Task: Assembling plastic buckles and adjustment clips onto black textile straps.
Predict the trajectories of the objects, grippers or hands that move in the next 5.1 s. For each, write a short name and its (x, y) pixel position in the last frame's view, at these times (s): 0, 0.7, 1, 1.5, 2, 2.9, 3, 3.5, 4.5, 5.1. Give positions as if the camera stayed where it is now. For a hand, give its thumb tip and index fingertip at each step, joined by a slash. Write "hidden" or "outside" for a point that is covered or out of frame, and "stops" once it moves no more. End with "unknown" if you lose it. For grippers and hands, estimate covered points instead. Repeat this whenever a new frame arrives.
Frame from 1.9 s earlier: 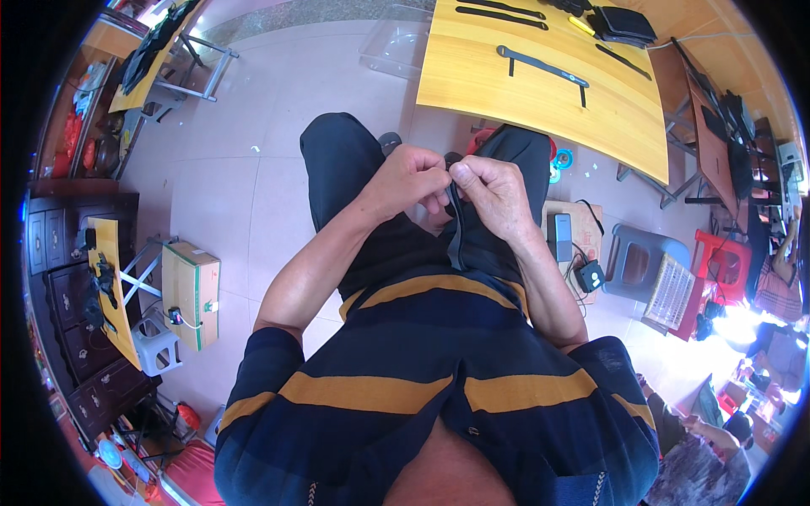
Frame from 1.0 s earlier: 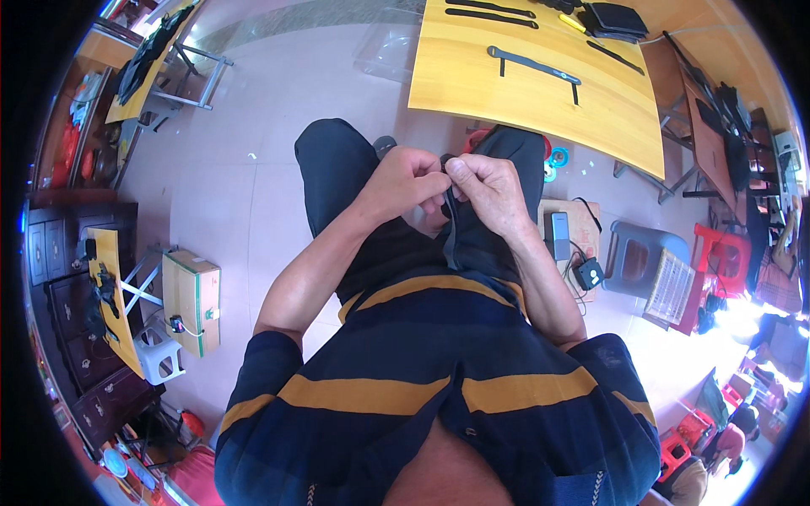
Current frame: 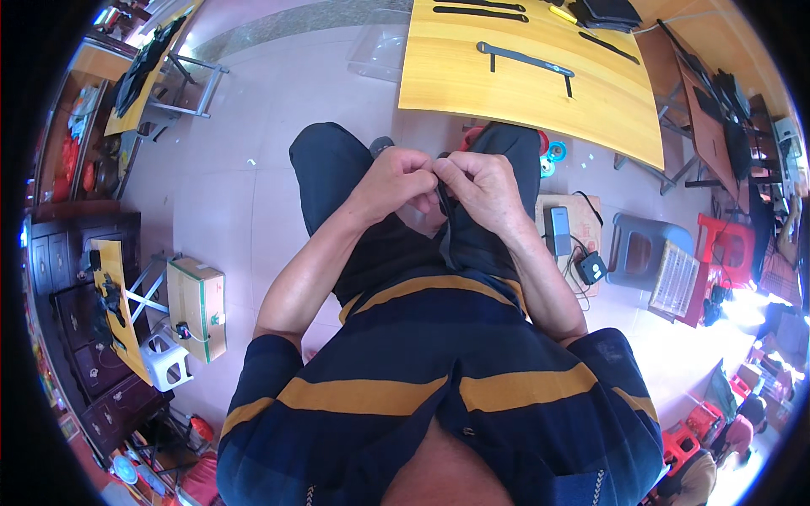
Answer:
black and grey strap: (448, 218) (447, 221) (447, 224) (447, 227) (447, 226) (456, 222) (456, 215) (469, 195) (483, 144) (474, 119)
left hand: (431, 179)/(437, 189) (424, 183)/(438, 187) (424, 181)/(437, 186) (428, 183)/(434, 192) (427, 184)/(425, 194) (442, 175)/(428, 184) (443, 174)/(432, 182) (458, 163)/(452, 170) (486, 156)/(485, 133) (485, 155)/(480, 135)
right hand: (441, 163)/(443, 175) (437, 165)/(443, 177) (436, 167)/(444, 179) (437, 170)/(444, 183) (442, 178)/(448, 180) (460, 170)/(465, 176) (467, 168)/(468, 176) (481, 153)/(482, 162) (503, 129)/(496, 129) (499, 138)/(506, 128)

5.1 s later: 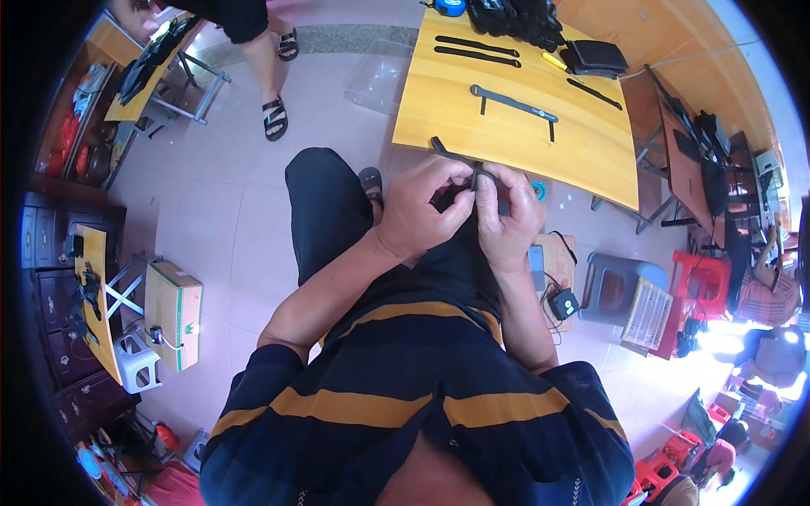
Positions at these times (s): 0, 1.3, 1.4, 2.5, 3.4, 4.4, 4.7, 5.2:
black and grey strap: (461, 159) (444, 157) (444, 157) (424, 145) (417, 149) (452, 123) (462, 122) (498, 118)
left hand: (468, 193)/(466, 174) (451, 192)/(447, 192) (450, 193)/(447, 191) (448, 183)/(450, 193) (439, 191)/(441, 196) (445, 143)/(445, 118) (450, 125)/(447, 115) (486, 125)/(474, 121)
right hand: (482, 178)/(489, 169) (469, 182)/(466, 175) (468, 182)/(466, 175) (465, 180)/(467, 175) (454, 182)/(456, 179) (485, 132)/(483, 128) (494, 131)/(491, 126) (521, 121)/(519, 114)

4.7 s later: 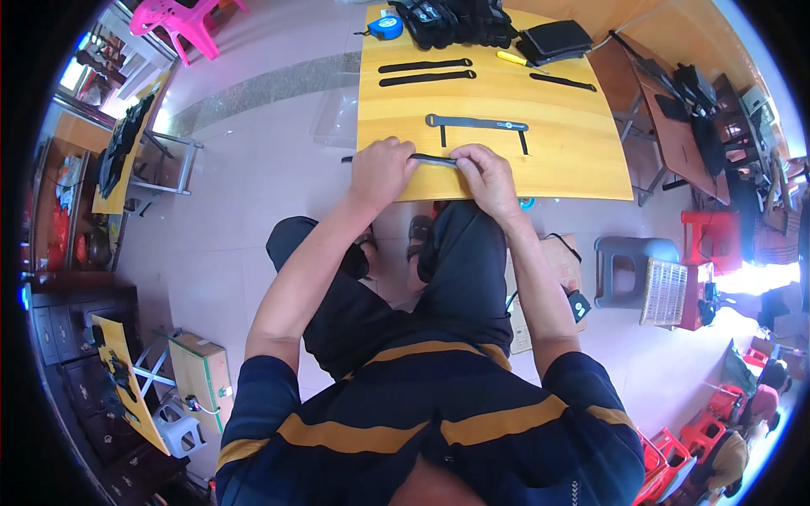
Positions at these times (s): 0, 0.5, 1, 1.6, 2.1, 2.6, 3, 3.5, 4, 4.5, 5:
black and grey strap: (425, 159) (461, 146) (508, 184) (505, 183) (507, 210) (490, 288) (491, 303) (489, 302) (488, 301) (471, 286) (470, 284)
yellow-handled screwdriver: (514, 58) (514, 58) (514, 58) (515, 66) (471, 170) (457, 272) (422, 327) (422, 328) (420, 328) (417, 329) (425, 329)
left hand: (414, 165)/(408, 155) (450, 158)/(437, 156) (498, 82)/(494, 71) (510, 71)/(511, 63) (460, 179)/(463, 177) (453, 276)/(459, 277) (459, 291)/(464, 298) (459, 292)/(465, 297) (455, 292)/(465, 291) (449, 295)/(460, 297) (455, 295)/(463, 303)
right hand: (460, 161)/(456, 156) (486, 143)/(484, 133) (511, 152)/(496, 157) (503, 153)/(487, 159) (506, 176)/(492, 180) (484, 262)/(473, 266) (478, 275)/(470, 285) (474, 277)/(469, 288) (473, 277)/(466, 288) (464, 292)/(463, 291) (470, 292)/(466, 289)

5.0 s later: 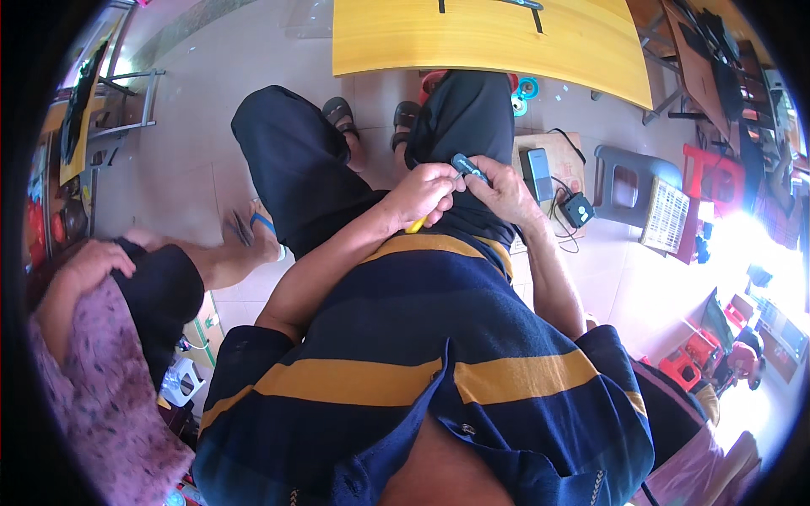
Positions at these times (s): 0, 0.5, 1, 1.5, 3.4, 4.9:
black and grey strap: (471, 171) (470, 169) (502, 203) (475, 163) (456, 164) (446, 159)
yellow-handled screwdriver: (418, 223) (418, 228) (348, 182) (409, 203) (401, 198) (400, 203)
left hand: (452, 183)/(461, 192) (452, 177)/(459, 185) (344, 125)/(347, 134) (459, 162)/(454, 167) (437, 160)/(426, 172) (441, 166)/(432, 177)
right hand: (471, 179)/(465, 176) (470, 177)/(463, 168) (501, 208)/(494, 199) (473, 170)/(468, 174) (455, 161)/(455, 154) (456, 160)/(456, 158)

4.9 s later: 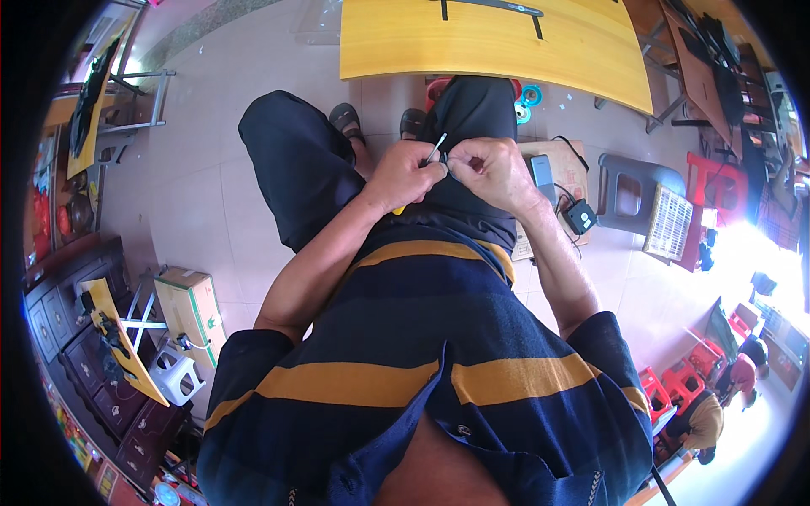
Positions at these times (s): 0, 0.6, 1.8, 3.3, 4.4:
black and grey strap: (448, 162) (449, 164) (478, 192) hidden (465, 152)
yellow-handled screwdriver: (402, 204) (404, 204) (407, 196) (372, 186) outside
left hand: (444, 169)/(435, 179) (442, 170)/(435, 180) (443, 168)/(434, 175) (416, 144)/(413, 155) outside
right hand: (458, 163)/(458, 161) (463, 165)/(460, 163) (459, 167)/(457, 164) (424, 219)/(420, 211) (463, 131)/(451, 140)

